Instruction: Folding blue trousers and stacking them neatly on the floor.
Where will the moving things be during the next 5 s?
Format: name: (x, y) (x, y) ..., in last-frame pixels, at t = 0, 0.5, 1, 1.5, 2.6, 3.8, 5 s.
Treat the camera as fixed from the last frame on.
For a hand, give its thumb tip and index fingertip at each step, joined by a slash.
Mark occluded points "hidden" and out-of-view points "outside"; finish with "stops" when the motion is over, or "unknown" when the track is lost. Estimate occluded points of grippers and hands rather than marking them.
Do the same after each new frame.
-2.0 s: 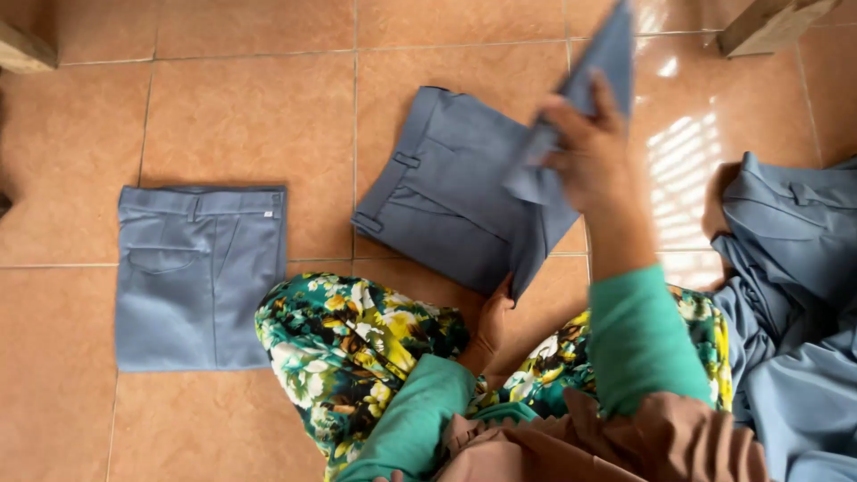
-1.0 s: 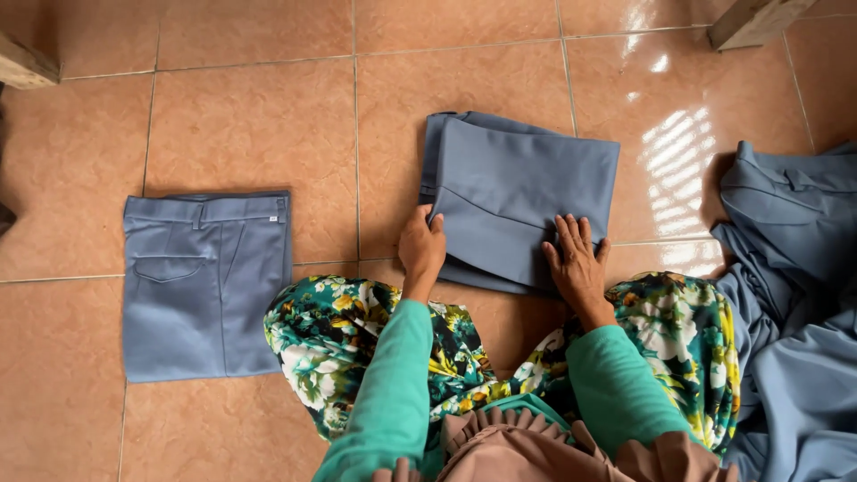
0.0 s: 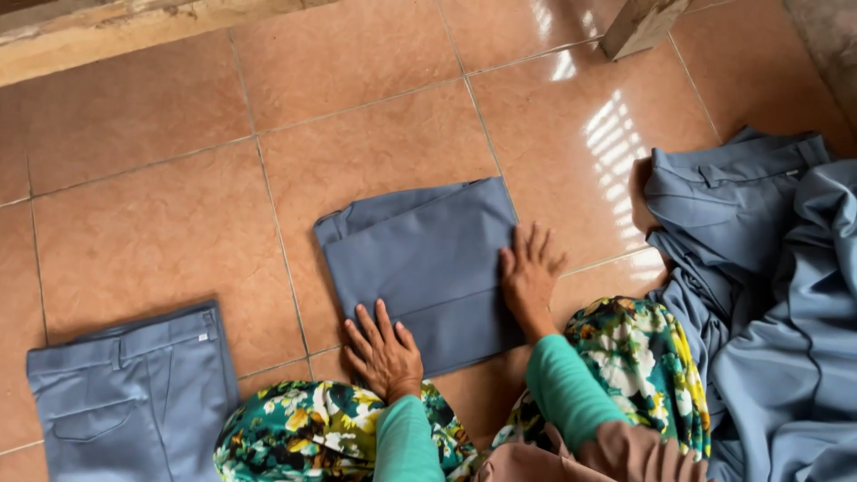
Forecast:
blue trousers: (422, 274) (422, 274) (433, 275) (437, 269) (447, 276) (437, 302) outside
left hand: (398, 326)/(378, 301) (399, 329)/(382, 304) (399, 331)/(383, 306) (401, 329)/(387, 303) (394, 315)/(342, 309) (433, 354)/(444, 379) outside
right hand: (502, 252)/(521, 227) (499, 203)/(511, 177) (499, 202)/(484, 179) (512, 180)/(506, 173) (481, 372)/(484, 310) (483, 360)/(483, 334) (277, 278)/(269, 251)

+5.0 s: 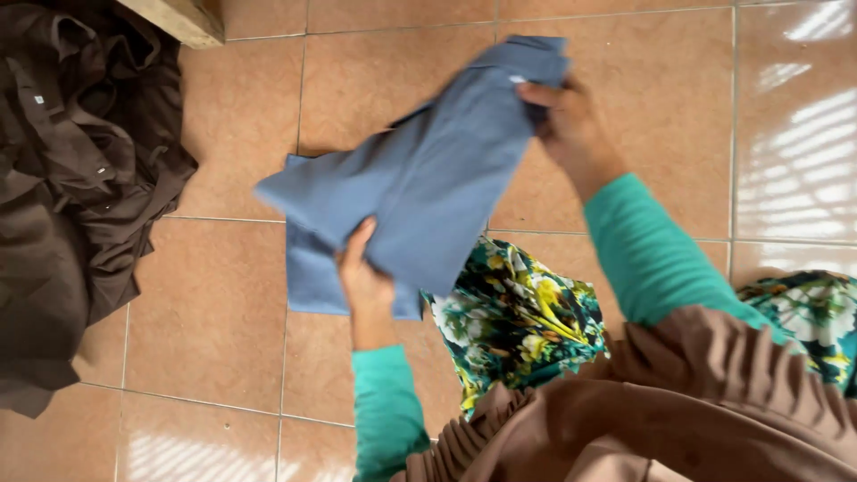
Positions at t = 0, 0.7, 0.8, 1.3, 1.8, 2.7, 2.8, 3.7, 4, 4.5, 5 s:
blue trousers: (428, 181) (345, 247) (344, 248) (424, 184) stops
left hand: (367, 231)/(368, 221) (373, 320)/(356, 338) (382, 322)/(362, 339) (371, 235)/(342, 235) (467, 160)/(441, 144) (668, 174)/(651, 144) (728, 196)/(717, 161) outside outside outside outside/(808, 210)
right hand: (527, 94)/(527, 69) (418, 198)/(423, 178) (417, 199)/(424, 177) (417, 195)/(423, 161) (515, 165)/(534, 131) (716, 200)/(760, 186) (778, 219)/(821, 211) outside outside outside outside

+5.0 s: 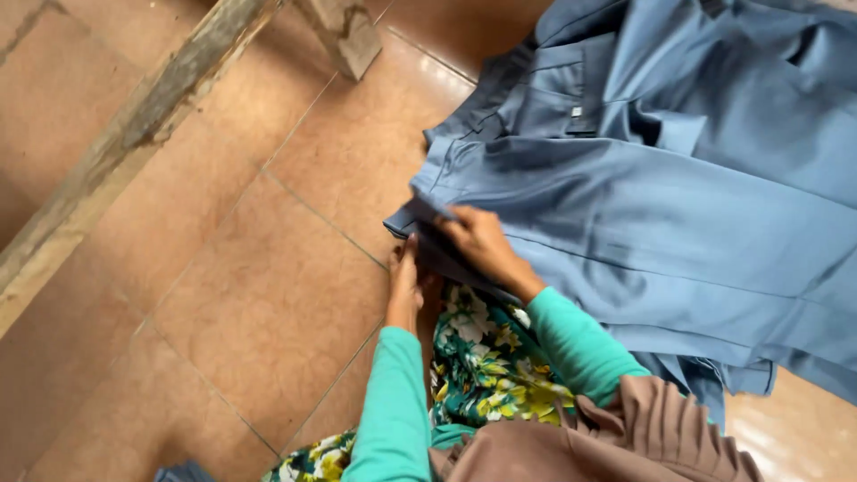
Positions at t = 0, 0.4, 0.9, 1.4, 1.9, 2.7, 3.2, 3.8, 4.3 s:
blue trousers: (643, 241) (632, 236) (557, 257) (476, 262) (415, 275) (368, 296) (321, 314) (308, 317) (298, 330)
left hand: (414, 224)/(397, 241) (424, 236)/(411, 242) (344, 284)/(381, 282) (264, 327)/(280, 341) (194, 422)/(219, 427) (259, 390)/(292, 406) (243, 422)/(238, 443) (326, 364)/(326, 360) (317, 388)/(314, 387)
right hand: (442, 225)/(438, 217) (440, 182)/(438, 180) (382, 324)/(371, 291) (397, 345)/(363, 309) (354, 374)/(306, 360) (364, 367)/(331, 354) (377, 360)/(353, 348) (437, 216)/(422, 195) (438, 243)/(432, 214)

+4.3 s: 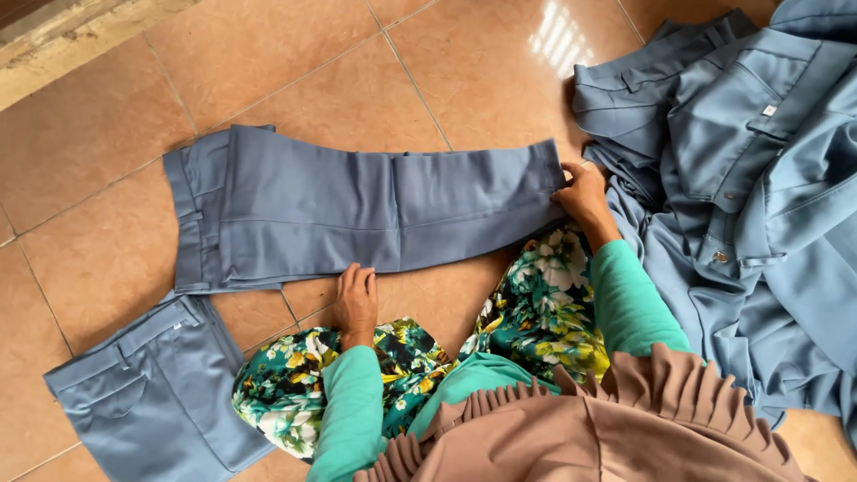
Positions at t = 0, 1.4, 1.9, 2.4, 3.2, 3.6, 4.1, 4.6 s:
blue trousers: (375, 212) (376, 200) (381, 194) (423, 195) (398, 214) (406, 218) (336, 274) (407, 233)
left hand: (374, 277)/(372, 274) (358, 223)/(368, 232) (393, 249)/(384, 228) (465, 238)/(469, 223) (350, 279)/(319, 272) (383, 285)/(360, 283) (326, 312)/(310, 287) (426, 298)/(437, 322)
right hand: (553, 198)/(561, 166) (460, 188)/(464, 168) (532, 189)/(550, 169) (489, 150)/(500, 88) (458, 271)/(463, 232) (464, 291)/(469, 232) (434, 312)/(418, 290) (455, 290)/(458, 287)

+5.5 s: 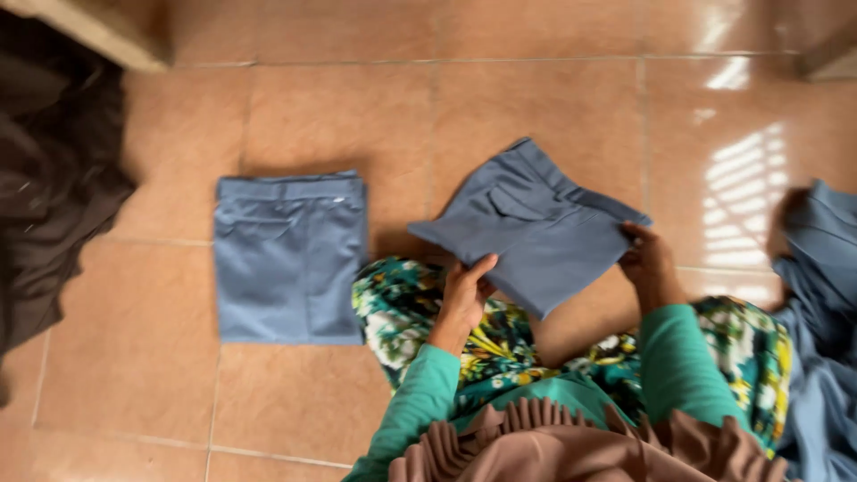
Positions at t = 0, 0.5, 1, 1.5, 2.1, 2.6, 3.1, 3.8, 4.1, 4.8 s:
blue trousers: (533, 228) (271, 220) (286, 292) (278, 287) (304, 252) stops
left hand: (500, 253)/(481, 245) (239, 305)/(225, 308) (302, 359)/(289, 356) (283, 338)/(243, 339) (332, 243)/(300, 233) (425, 213)/(404, 191) (523, 220)/(508, 193) (827, 397)/(821, 373) outside/(854, 406) outside
right hand: (629, 219)/(634, 230) (350, 138)/(352, 111) (333, 228)/(342, 210) (343, 220)/(354, 192) (369, 221)/(373, 186) (461, 206)/(474, 176) (583, 232)/(607, 211) outside outside outside

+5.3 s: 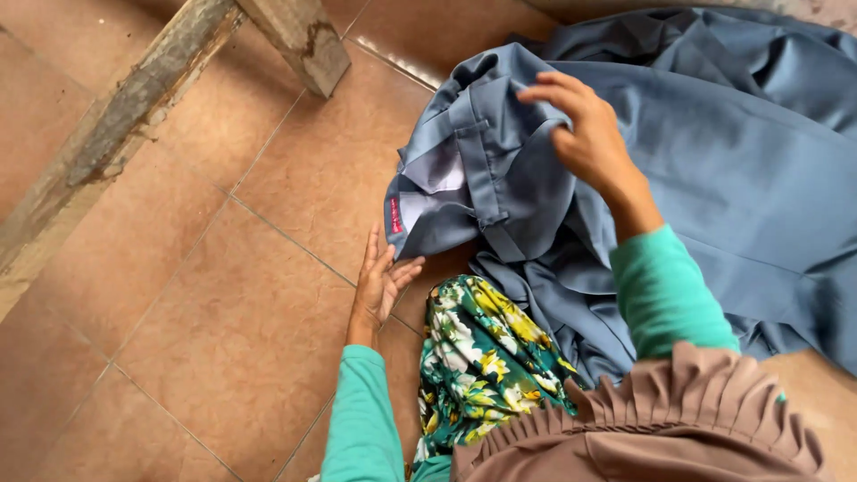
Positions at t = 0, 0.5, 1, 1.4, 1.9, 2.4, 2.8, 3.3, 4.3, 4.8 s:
blue trousers: (643, 174) (617, 180) (491, 186) (474, 256) (485, 260) (427, 298) (376, 357) (382, 338) (380, 336) (315, 387)
left hand: (394, 254)/(379, 226) (424, 240)/(401, 230) (221, 205)/(210, 214) (259, 292)/(249, 300) (296, 329)/(310, 336) (255, 434)/(263, 443) (332, 453)/(327, 419) outside/(293, 452) (217, 473)/(235, 476) outside
right hand: (565, 137)/(527, 100) (514, 176)/(512, 175) (280, 156)/(266, 142) (296, 295)/(288, 284) (382, 339)/(358, 320) (376, 379)/(353, 363) (304, 329)/(295, 307) (305, 369)/(272, 352) (354, 452)/(329, 419) (359, 403)/(344, 393)

